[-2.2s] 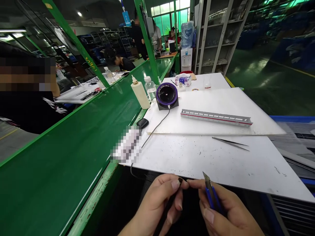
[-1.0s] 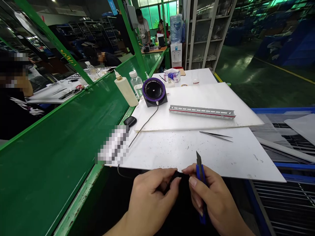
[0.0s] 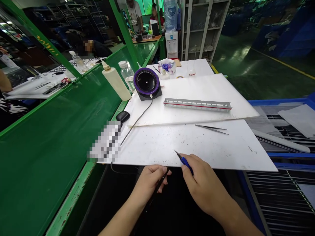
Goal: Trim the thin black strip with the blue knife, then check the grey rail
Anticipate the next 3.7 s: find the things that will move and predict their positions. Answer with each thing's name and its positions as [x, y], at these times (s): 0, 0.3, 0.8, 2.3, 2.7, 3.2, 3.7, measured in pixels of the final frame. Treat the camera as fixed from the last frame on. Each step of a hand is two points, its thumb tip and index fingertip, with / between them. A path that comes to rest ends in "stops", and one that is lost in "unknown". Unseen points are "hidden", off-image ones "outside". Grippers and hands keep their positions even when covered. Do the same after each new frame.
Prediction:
thin black strip: [155, 193] [152, 205] [156, 196] [156, 203] [156, 204] [156, 204] [154, 200]
blue utility knife: [186, 163] [185, 168] [188, 169] hidden hidden hidden [182, 171]
right hand: [183, 166]/[177, 160] [186, 169]/[175, 155] [188, 171]/[176, 157] [186, 176]/[171, 164] [186, 177]/[171, 164] [185, 176]/[171, 164] [186, 177]/[174, 161]

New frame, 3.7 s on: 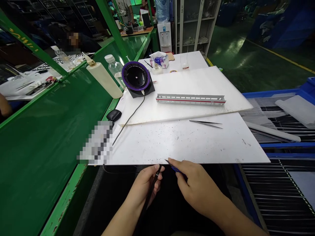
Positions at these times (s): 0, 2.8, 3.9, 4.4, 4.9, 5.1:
thin black strip: [147, 200] [120, 188] [126, 189] [135, 171] [134, 174] [148, 181]
blue utility knife: [176, 169] [198, 137] [191, 141] [194, 140] stops
left hand: [161, 164]/[164, 169] [133, 142]/[138, 137] [125, 153]/[145, 144] [124, 115]/[127, 113] [141, 123]/[146, 125] [171, 137]/[170, 139]
right hand: [179, 174]/[167, 159] [203, 150]/[197, 133] [195, 150]/[192, 143] unknown

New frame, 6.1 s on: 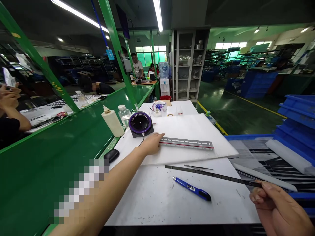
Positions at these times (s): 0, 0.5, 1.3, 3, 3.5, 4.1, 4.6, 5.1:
thin black strip: [214, 175] [188, 151] [175, 152] [175, 156] [181, 155] [182, 155] [177, 159] [175, 159]
grey rail with red stripe: [186, 143] [174, 149] [174, 151] [181, 153] [186, 152] [181, 153] [174, 157] [172, 157]
left hand: [159, 145]/[166, 134] [150, 154]/[153, 151] [149, 157]/[152, 154] [149, 159]/[151, 159] [147, 162]/[151, 156] [146, 160]/[149, 156] [143, 165]/[143, 163] [142, 165]/[142, 164]
right hand: [259, 183]/[257, 184] [223, 148]/[223, 149] [205, 146]/[206, 147] unknown

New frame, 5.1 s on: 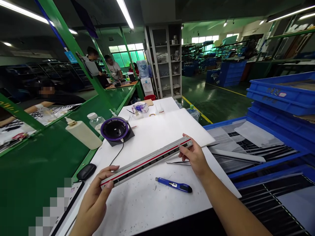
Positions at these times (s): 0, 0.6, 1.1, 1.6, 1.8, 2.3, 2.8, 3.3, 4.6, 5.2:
thin black strip: [150, 163] [157, 158] [158, 157] [159, 158] [159, 158] [164, 154] [161, 155] [162, 156] [152, 153] [181, 139]
grey rail with red stripe: [149, 161] [156, 156] [158, 156] [159, 155] [159, 155] [164, 152] [162, 153] [163, 154] [152, 152] [180, 137]
left hand: [113, 178]/[115, 176] [123, 175]/[119, 160] [121, 175]/[120, 159] [118, 173]/[118, 162] [117, 171]/[118, 161] [123, 167]/[126, 160] stops
right hand: [181, 146]/[183, 135] [186, 142]/[187, 137] [189, 142]/[189, 136] [192, 143]/[191, 134] [196, 142]/[192, 133] [193, 143]/[191, 136] [190, 144]/[188, 139] [189, 145]/[188, 139] [183, 144]/[186, 136] [176, 152]/[174, 142]

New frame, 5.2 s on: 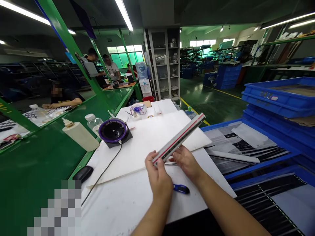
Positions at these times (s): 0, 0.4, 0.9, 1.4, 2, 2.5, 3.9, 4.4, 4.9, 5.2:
thin black strip: [179, 142] [189, 142] [166, 160] [161, 159] [160, 156] [176, 147] [162, 155] [162, 157] [158, 156] [160, 155]
grey rail with red stripe: [179, 140] [189, 140] [165, 159] [160, 157] [159, 155] [166, 146] [162, 152] [162, 153] [158, 154] [160, 154]
left hand: [158, 159]/[157, 155] [166, 158]/[165, 154] [139, 175]/[137, 169] [128, 171]/[128, 167] [129, 165]/[128, 162] [180, 146]/[181, 145] [125, 165]/[122, 153] [126, 166]/[122, 153] [127, 162]/[125, 156] [130, 163]/[128, 158]
right hand: [174, 154]/[173, 144] [181, 146]/[181, 142] [187, 141]/[185, 139] [187, 141]/[184, 140] [187, 141]/[183, 140] [187, 141]/[185, 138] [195, 141]/[189, 137] [197, 141]/[189, 136] [188, 143]/[185, 139] [189, 142]/[187, 140]

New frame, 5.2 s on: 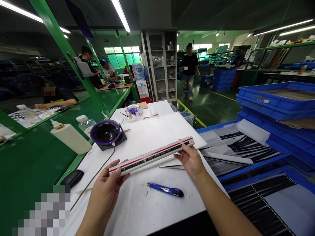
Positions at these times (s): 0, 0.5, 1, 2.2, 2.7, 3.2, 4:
thin black strip: [154, 157] [159, 156] [169, 151] [157, 150] [129, 198] outside outside
grey rail with red stripe: [153, 156] [159, 154] [164, 150] [170, 148] [154, 146] [155, 150] [155, 150]
left hand: [121, 165]/[120, 160] [129, 164]/[127, 159] [171, 151]/[172, 150] [157, 154]/[154, 153] unknown
right hand: [183, 144]/[182, 141] [180, 146]/[182, 140] [175, 147]/[180, 141] [179, 144]/[182, 140] [170, 140]/[170, 139] [176, 148]/[175, 146] [94, 229]/[99, 229]

